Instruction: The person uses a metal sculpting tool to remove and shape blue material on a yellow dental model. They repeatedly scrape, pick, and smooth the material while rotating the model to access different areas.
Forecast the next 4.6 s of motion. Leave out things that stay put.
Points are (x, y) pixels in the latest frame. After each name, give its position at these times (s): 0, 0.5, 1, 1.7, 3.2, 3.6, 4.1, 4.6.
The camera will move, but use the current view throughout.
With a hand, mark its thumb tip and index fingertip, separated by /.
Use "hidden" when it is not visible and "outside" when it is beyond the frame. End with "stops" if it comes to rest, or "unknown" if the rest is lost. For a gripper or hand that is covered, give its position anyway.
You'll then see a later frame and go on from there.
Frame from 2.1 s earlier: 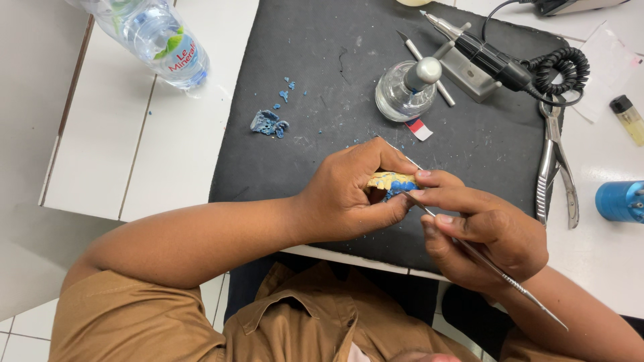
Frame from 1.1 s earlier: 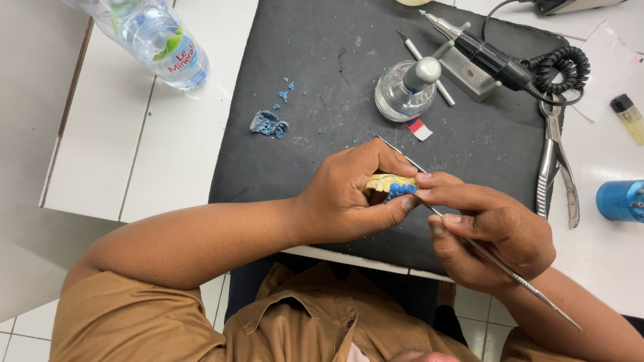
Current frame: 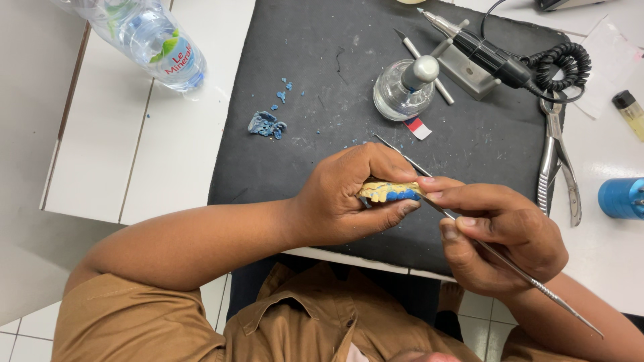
yellow dental model with blue wax: (388, 192) (388, 193) (389, 194) (387, 205) (383, 205) stops
metal carving tool with flat blade: (508, 263) (508, 266) (511, 266) (499, 275) (492, 271) stops
left hand: (411, 209)/(405, 178) (409, 210)/(403, 180) (410, 211)/(405, 181) (410, 219)/(401, 192) (408, 214)/(395, 191) stops
right hand: (445, 226)/(464, 221) (442, 229)/(463, 224) (447, 230)/(467, 225) (439, 238)/(464, 234) (431, 234)/(454, 228) stops

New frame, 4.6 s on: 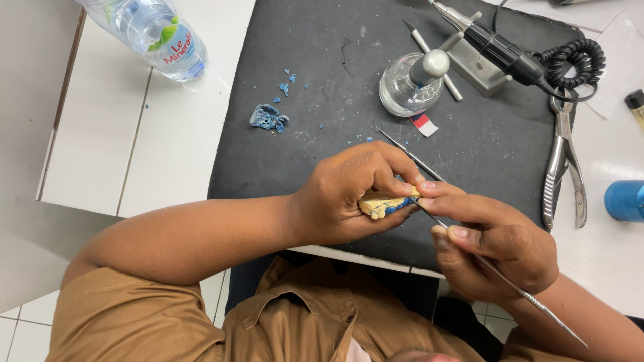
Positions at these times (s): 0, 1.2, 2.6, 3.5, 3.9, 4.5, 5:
yellow dental model with blue wax: (386, 204) (387, 206) (387, 207) (391, 188) (392, 184) (394, 174) (391, 150)
metal carving tool with flat blade: (498, 273) (502, 273) (504, 273) (510, 271) (490, 258) (516, 255) (511, 213)
left hand: (412, 212)/(400, 191) (412, 215)/(400, 195) (412, 217)/(400, 197) (417, 219)/(415, 160) (414, 219)/(420, 156) (416, 200)/(419, 148) (400, 166)/(424, 122)
right hand: (433, 232)/(459, 227) (435, 233)/(461, 227) (438, 235)/(459, 231) (435, 225)/(459, 222) (443, 235)/(446, 218) (472, 231)/(469, 208) (494, 179)/(519, 154)

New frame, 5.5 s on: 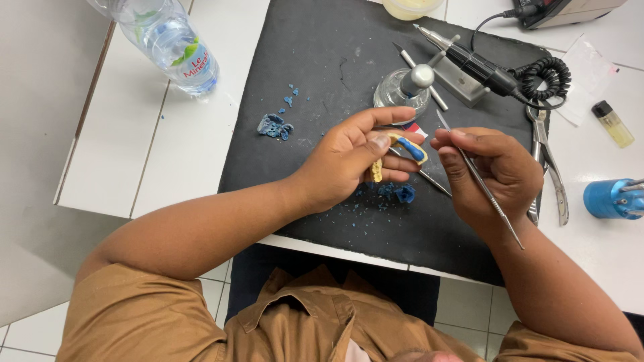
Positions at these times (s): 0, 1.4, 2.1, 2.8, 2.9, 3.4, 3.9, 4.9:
yellow dental model with blue wax: (397, 148) (418, 172) (400, 162) (398, 138) (403, 142) (407, 163) (404, 154) (408, 138)
metal carving tool with flat blade: (479, 179) (472, 205) (471, 199) (539, 165) (540, 149) (485, 133) (463, 123) (463, 123)
left hand: (386, 134)/(411, 110) (417, 209)/(439, 132) (415, 200)/(403, 135) (390, 161)/(418, 108) (387, 150)/(421, 120) (392, 158)/(433, 150) (386, 136)/(428, 129) (413, 182)/(413, 105)
right hand: (444, 151)/(457, 138) (431, 177)/(457, 173) (447, 173)/(465, 160) (476, 181)/(485, 182) (468, 170)/(483, 188) (473, 143)/(490, 169) (451, 130)/(466, 132) (417, 165)/(443, 157)

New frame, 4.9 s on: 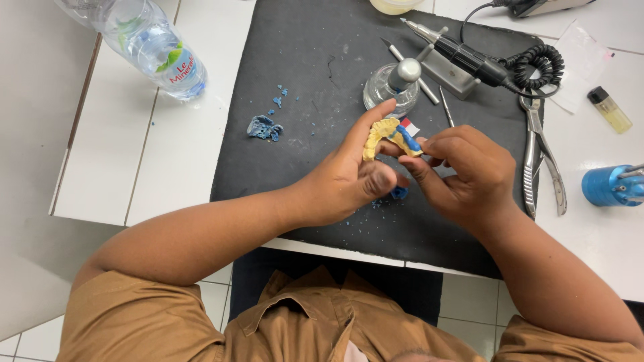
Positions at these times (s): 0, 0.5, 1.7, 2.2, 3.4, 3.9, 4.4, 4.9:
yellow dental model with blue wax: (389, 134) (384, 131) (358, 88) (355, 83) (361, 87) (345, 78) (343, 88) (341, 81)
silver burner cap: (406, 72) (406, 72) (412, 85) (485, 111) (478, 136) stops
yellow lighter with black top: (609, 109) (609, 109) (609, 109) (609, 109) hidden outside (458, 110) (426, 102)
left hand: (394, 176)/(394, 101) (399, 168)/(398, 103) (370, 124)/(372, 69) (369, 117)/(367, 70) (377, 126)/(365, 66) (362, 111)/(353, 55) (361, 122)/(352, 61) (359, 118)/(348, 59)
right hand: (401, 161)/(426, 151) (392, 167)/(413, 161) (409, 108)/(419, 78) (480, 123)/(486, 97) outside (637, 75)/outside (434, 115)/(456, 127) (408, 108)/(425, 116)

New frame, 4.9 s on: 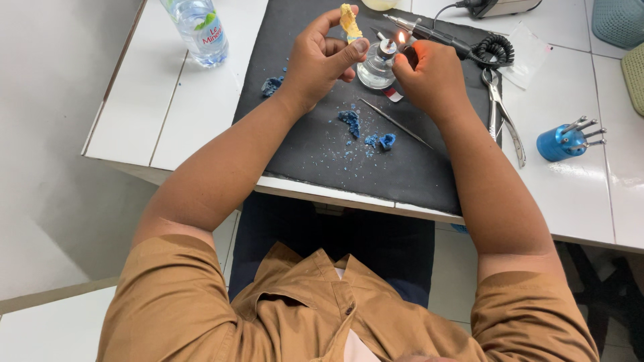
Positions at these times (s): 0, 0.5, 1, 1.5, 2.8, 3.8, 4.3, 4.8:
yellow dental model with blue wax: (350, 22) (350, 22) (348, 25) (358, 28) (371, 50) stops
metal probe with thin curved tips: (396, 124) (396, 124) (396, 124) (396, 124) (468, 69) (516, 44) (520, 45) (501, 56)
yellow lighter with black top: (411, 55) (404, 55) (552, 38) (538, 76) stops
left hand: (364, 45)/(354, 11) (365, 45)/(355, 14) (361, 41)/(356, 19) (365, 49)/(362, 17) (375, 68)/(379, 40) stops
right hand: (397, 57)/(410, 67) (392, 60)/(413, 53) (555, 57)/(566, 35) (436, 109)/(436, 103) (470, 80)/(490, 56) (503, 51)/(534, 47) (498, 55)/(535, 51) (469, 67)/(502, 62)

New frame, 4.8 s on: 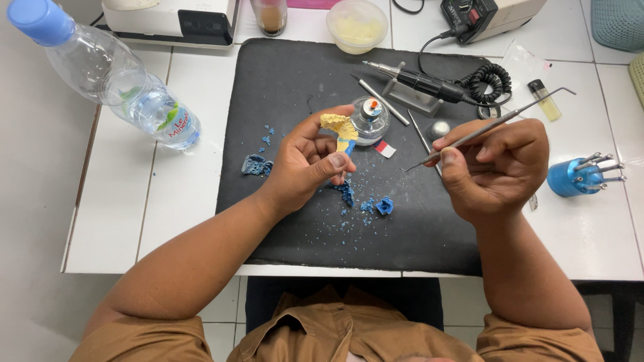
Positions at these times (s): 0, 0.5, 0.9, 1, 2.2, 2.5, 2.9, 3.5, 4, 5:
yellow dental model with blue wax: (341, 129) (342, 130) (332, 123) (332, 123) (301, 102) (289, 106) (291, 104) (295, 101) (293, 99) (311, 105)
metal probe with thin curved tips: (489, 129) (478, 137) (474, 118) (467, 123) (416, 169) (401, 192) (393, 173) (469, 139) (462, 127) (448, 104)
cup-shaped lump of blue wax: (384, 206) (384, 206) (384, 206) (384, 206) (384, 206) (384, 206) (382, 193) (368, 184) stops
left hand: (346, 156)/(351, 110) (345, 157)/(350, 112) (347, 159)/(337, 97) (345, 159)/(335, 101) (318, 129)/(291, 96) (296, 112)/(277, 89) (300, 113)/(294, 102) (306, 117)/(285, 97) (309, 118)/(286, 91) (326, 132)/(303, 90)
right hand: (452, 144)/(490, 143) (441, 153)/(477, 153) (450, 131)/(452, 123) (445, 129)/(452, 118) (407, 187)/(400, 180) (390, 233)/(403, 206) (385, 204)/(400, 194) (464, 188)/(459, 169) outside/(552, 340) (456, 109)/(454, 99)

